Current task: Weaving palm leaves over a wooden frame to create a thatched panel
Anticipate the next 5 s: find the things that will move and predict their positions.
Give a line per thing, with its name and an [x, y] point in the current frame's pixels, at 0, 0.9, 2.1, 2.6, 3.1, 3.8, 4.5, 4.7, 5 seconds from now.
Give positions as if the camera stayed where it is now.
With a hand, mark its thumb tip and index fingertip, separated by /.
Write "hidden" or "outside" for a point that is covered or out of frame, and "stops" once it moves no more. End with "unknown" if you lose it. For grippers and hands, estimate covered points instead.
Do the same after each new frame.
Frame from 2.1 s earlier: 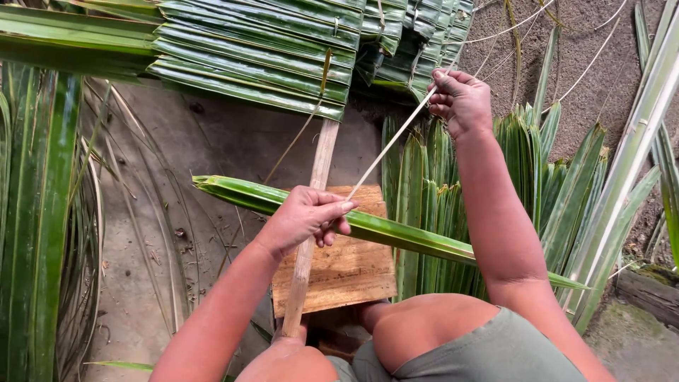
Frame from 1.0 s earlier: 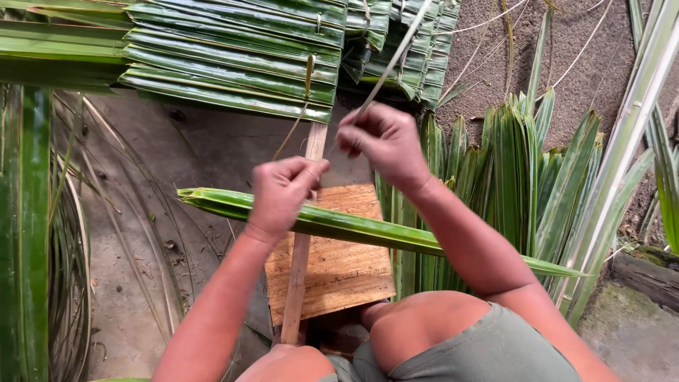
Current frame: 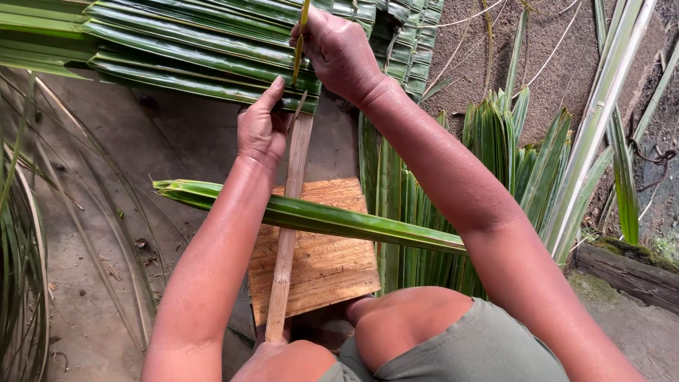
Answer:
long thin binding strip: [304, 16] [309, 22] [284, 30] [290, 32] [267, 20] [270, 23] [275, 28] [274, 28] [284, 23]
palm thatch panel on wooden slat: [207, 48] [210, 48] [209, 44] [226, 41] [220, 33] [214, 37] [218, 40] [217, 43] [213, 39]
left hand: [283, 79]/[280, 82] [283, 84]/[276, 88] [280, 84]/[273, 77] [285, 84]/[275, 79] [284, 77]/[267, 96] [285, 69]/[268, 73] [288, 70]/[273, 72] [290, 72]/[273, 74] [288, 75]/[273, 80]
right hand: [298, 38]/[296, 36] [299, 39]/[299, 36] [289, 49]/[303, 51] [298, 83]/[300, 67] [302, 97]/[305, 88] [293, 81]/[292, 89] [297, 77]/[302, 84] [298, 84]/[307, 87] [311, 104]/[311, 104]

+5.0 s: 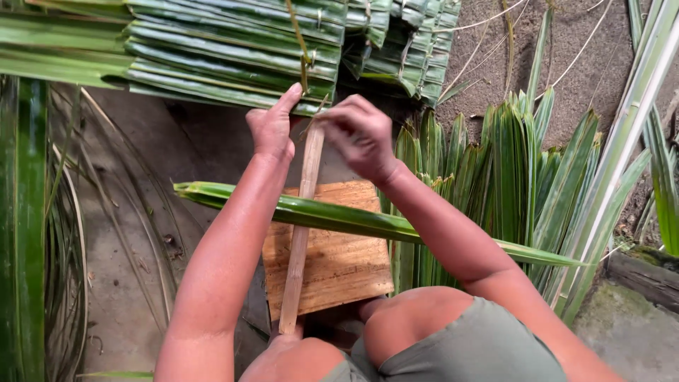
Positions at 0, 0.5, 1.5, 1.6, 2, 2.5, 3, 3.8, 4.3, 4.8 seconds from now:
long thin binding strip: [299, 37] [294, 53] [299, 65] [300, 66] [302, 71] [355, 74] [313, 59] [289, 63] [266, 59] [271, 41]
palm thatch panel on wooden slat: [236, 53] [243, 55] [232, 37] [235, 34] [228, 38] [229, 46] [231, 47] [234, 46] [235, 42] [239, 27]
left hand: [304, 84]/[291, 89] [306, 93]/[294, 98] [302, 83]/[272, 113] [303, 83]/[272, 112] [283, 74]/[269, 105] [273, 71]/[254, 95] [273, 71]/[257, 94] [275, 84]/[265, 90] [279, 81]/[274, 93] [291, 86]/[278, 92]
right hand: [325, 113]/[325, 112] [297, 117]/[302, 122] unknown

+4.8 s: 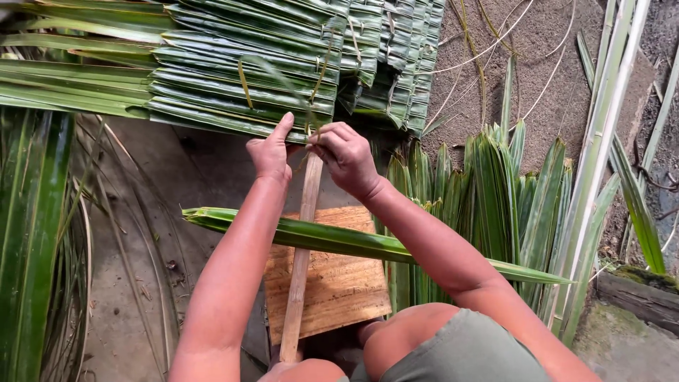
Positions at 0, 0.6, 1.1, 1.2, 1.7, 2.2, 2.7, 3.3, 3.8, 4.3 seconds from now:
long thin binding strip: [278, 79] [243, 145] [266, 98] [220, 151] [301, 189] [332, 225] [344, 247] [355, 247] [393, 183] [366, 130]
palm thatch panel on wooden slat: [246, 69] [252, 52] [255, 36] [258, 35] [254, 41] [255, 43] [258, 46] [253, 46] [270, 34] [259, 38]
left hand: [291, 118]/[279, 123] [288, 116]/[276, 120] [287, 121]/[271, 122] [287, 122]/[274, 125] [289, 121]/[272, 122] [285, 120]/[269, 131] [287, 115]/[263, 139] [284, 120]/[269, 122] [295, 125]/[291, 137] [289, 123]/[306, 106]
right hand: [310, 146]/[310, 143] [311, 165]/[306, 152] [310, 251]/[301, 232] [304, 240]/[299, 207] [305, 172]/[302, 167] [316, 278]/[309, 267] outside/[332, 371] outside/[359, 357] [333, 99]/[328, 101] [346, 74]/[345, 77]

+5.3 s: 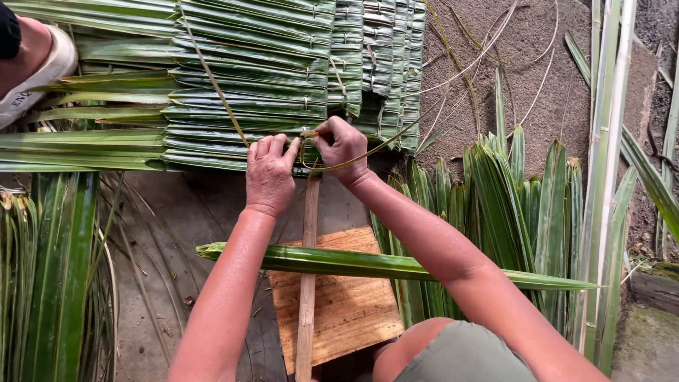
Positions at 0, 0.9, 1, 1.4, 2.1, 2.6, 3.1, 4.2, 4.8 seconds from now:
left hand: [286, 162]/[299, 141] [283, 158]/[298, 140] [283, 156]/[297, 139] [303, 132]/[299, 131] [296, 132]/[295, 132] [296, 133]/[293, 126] [301, 147]/[301, 141] [297, 134]/[294, 127] [296, 131]/[295, 129]

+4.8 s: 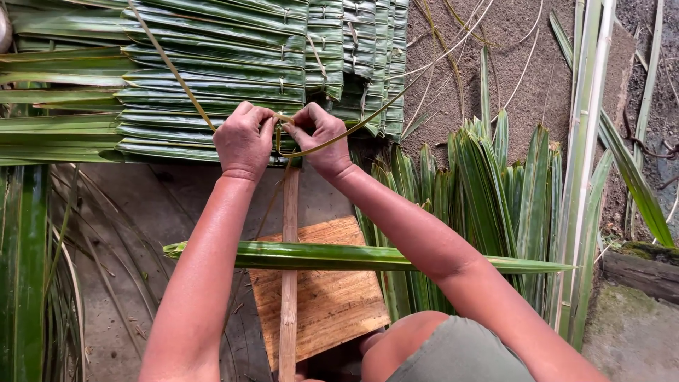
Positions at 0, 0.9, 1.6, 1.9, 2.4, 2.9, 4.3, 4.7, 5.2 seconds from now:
short yellow-brown binding strip end: [282, 118] [281, 112] [286, 123] [285, 124] [286, 120] [287, 118] [300, 114] [307, 122] [302, 123]
left hand: [275, 117]/[274, 116] [259, 138]/[275, 117] [276, 129]/[277, 121] [277, 128]/[277, 122] [275, 127]/[277, 122] [267, 114]/[272, 100] [298, 118]/[296, 114] [302, 125]/[301, 124] [300, 127]/[299, 126]
right hand: [285, 121]/[293, 119] [288, 105]/[296, 103] [294, 125]/[296, 121] [292, 123]/[289, 120] [294, 123]/[294, 114] [292, 133]/[298, 123] [310, 113]/[304, 113] [316, 103]/[315, 113] [312, 122]/[309, 120]

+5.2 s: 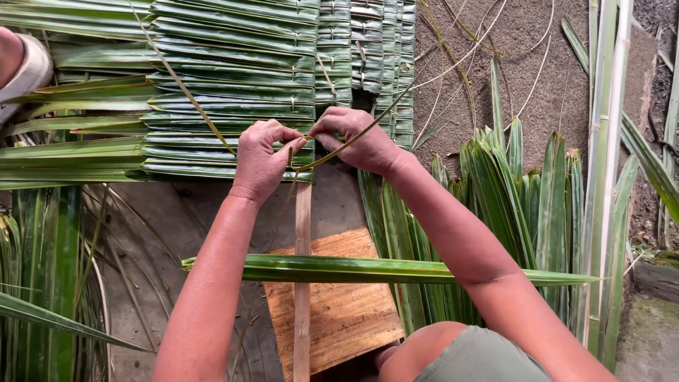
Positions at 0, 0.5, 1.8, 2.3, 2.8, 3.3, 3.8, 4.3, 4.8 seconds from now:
short yellow-brown binding strip end: [307, 137] [307, 142] [289, 123] [294, 127] [294, 139] [296, 136] [288, 129] [290, 135] [294, 121]
left hand: [304, 140]/[303, 139] [303, 142]/[302, 141] [298, 123]/[292, 113] [280, 144]/[283, 142] [277, 149]/[286, 143] [292, 155]/[291, 149] [287, 148]/[286, 148] [282, 148]/[281, 156] [283, 147]/[280, 141]
right hand: [315, 135]/[313, 134] [312, 143]/[309, 142] [302, 118]/[299, 120] [302, 123]/[303, 120] [307, 142]/[307, 139] [307, 141]/[308, 135] [287, 141]/[287, 137] [297, 150]/[302, 146] [311, 132]/[315, 128]

